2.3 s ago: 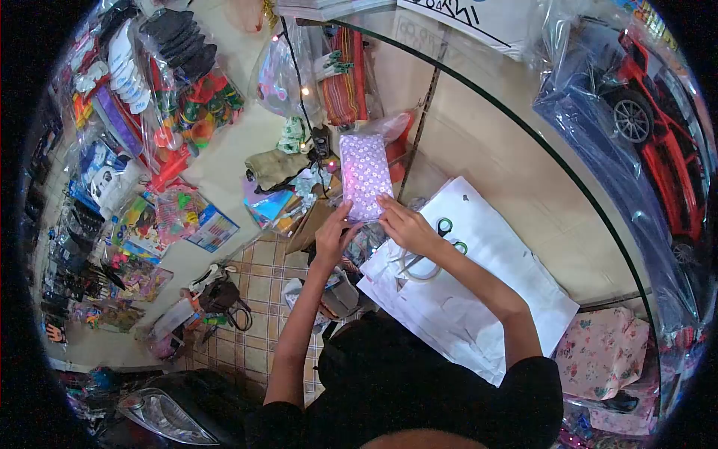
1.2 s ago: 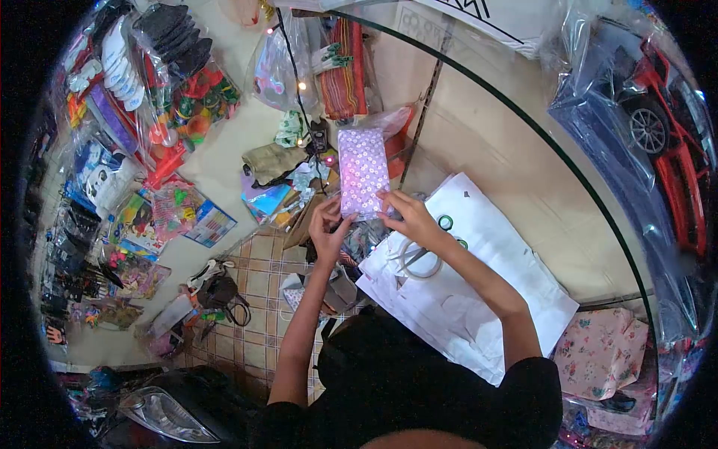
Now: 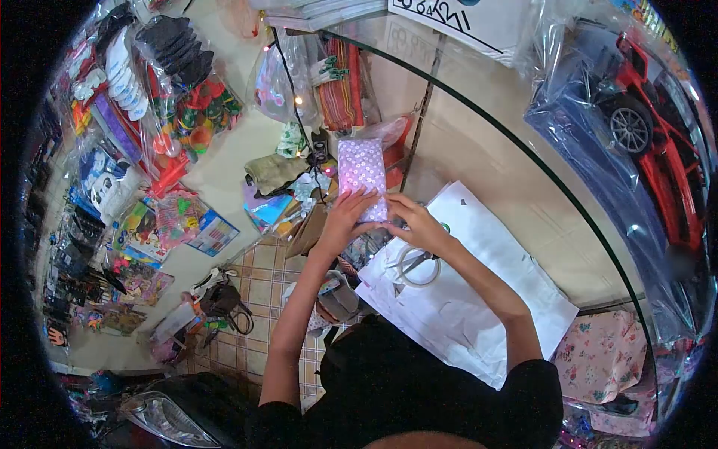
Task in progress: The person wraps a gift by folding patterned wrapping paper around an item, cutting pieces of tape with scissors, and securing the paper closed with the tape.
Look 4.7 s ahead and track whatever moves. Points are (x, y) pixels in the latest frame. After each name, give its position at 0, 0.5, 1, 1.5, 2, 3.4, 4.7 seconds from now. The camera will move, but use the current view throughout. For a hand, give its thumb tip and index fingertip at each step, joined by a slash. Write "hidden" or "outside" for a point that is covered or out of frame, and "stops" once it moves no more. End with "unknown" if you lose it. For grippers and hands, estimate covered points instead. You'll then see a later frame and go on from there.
gift wrapped in purple patterned paper: (362, 180) (361, 180) (360, 180) (346, 186) (348, 190) (370, 204) (363, 205)
left hand: (376, 228)/(378, 196) (376, 225)/(377, 200) (374, 222)/(373, 197) (353, 233)/(337, 210) (358, 240)/(354, 223) (356, 229)/(355, 176) (323, 202)/(302, 196)
right hand: (388, 228)/(391, 219) (390, 224)/(397, 214) (401, 215)/(397, 206) (362, 232)/(364, 218) (361, 235)/(370, 229) (368, 235)/(360, 192) (366, 214)/(385, 175)

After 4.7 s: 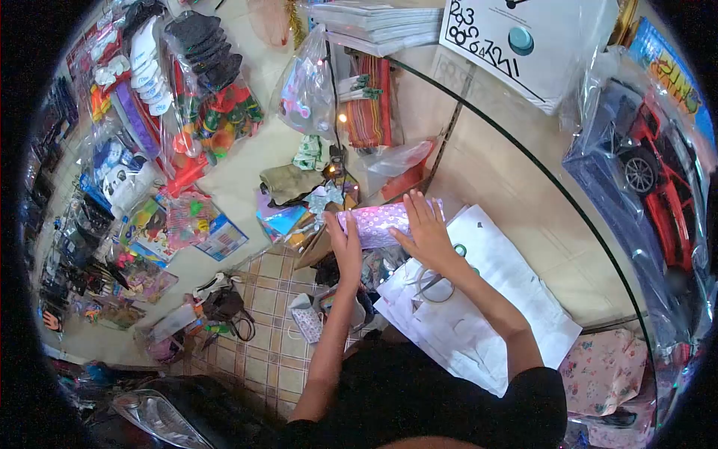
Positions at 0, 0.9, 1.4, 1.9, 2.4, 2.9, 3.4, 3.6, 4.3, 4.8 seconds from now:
left hand: (350, 217)/(327, 210) (368, 225)/(325, 210) (365, 231)/(321, 219) (364, 229)/(323, 214) (362, 229)/(338, 209) (378, 255)/(373, 232) (374, 258)/(386, 238) (374, 258)/(386, 240) (389, 221)/(381, 196) (388, 221)/(363, 197)
right hand: (392, 232)/(411, 196) (366, 220)/(358, 213) (347, 236)/(342, 234) (345, 226)/(334, 221) (404, 246)/(395, 199) (404, 250)/(404, 222) (397, 256)/(390, 241) (413, 252)/(403, 242) (388, 215)/(387, 194) (392, 219)/(404, 190)

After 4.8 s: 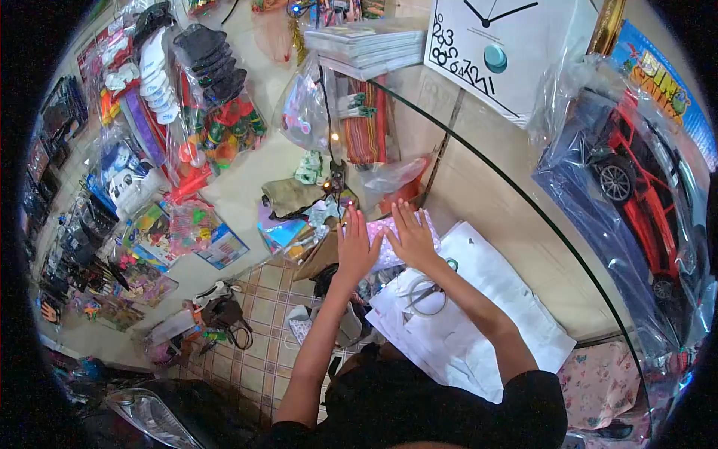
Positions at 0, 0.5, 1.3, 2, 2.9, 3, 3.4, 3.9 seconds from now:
gift wrapped in purple patterned paper: (388, 240) (386, 237) (381, 241) (380, 243) (241, 308) (237, 319) (258, 336) (292, 341)
left hand: (381, 235)/(357, 212) (364, 241)/(336, 223) (340, 246)/(338, 236) (339, 251)/(324, 232) (249, 322)/(241, 311) (245, 330)/(237, 320) (245, 341)/(258, 340) (279, 357)/(290, 356)
right hand: (385, 233)/(397, 205) (413, 222)/(427, 197) (379, 236)/(383, 205) (373, 268)/(364, 222) (238, 318)/(248, 287) (233, 315)/(244, 289) (247, 340)/(255, 329) (290, 340)/(297, 332)

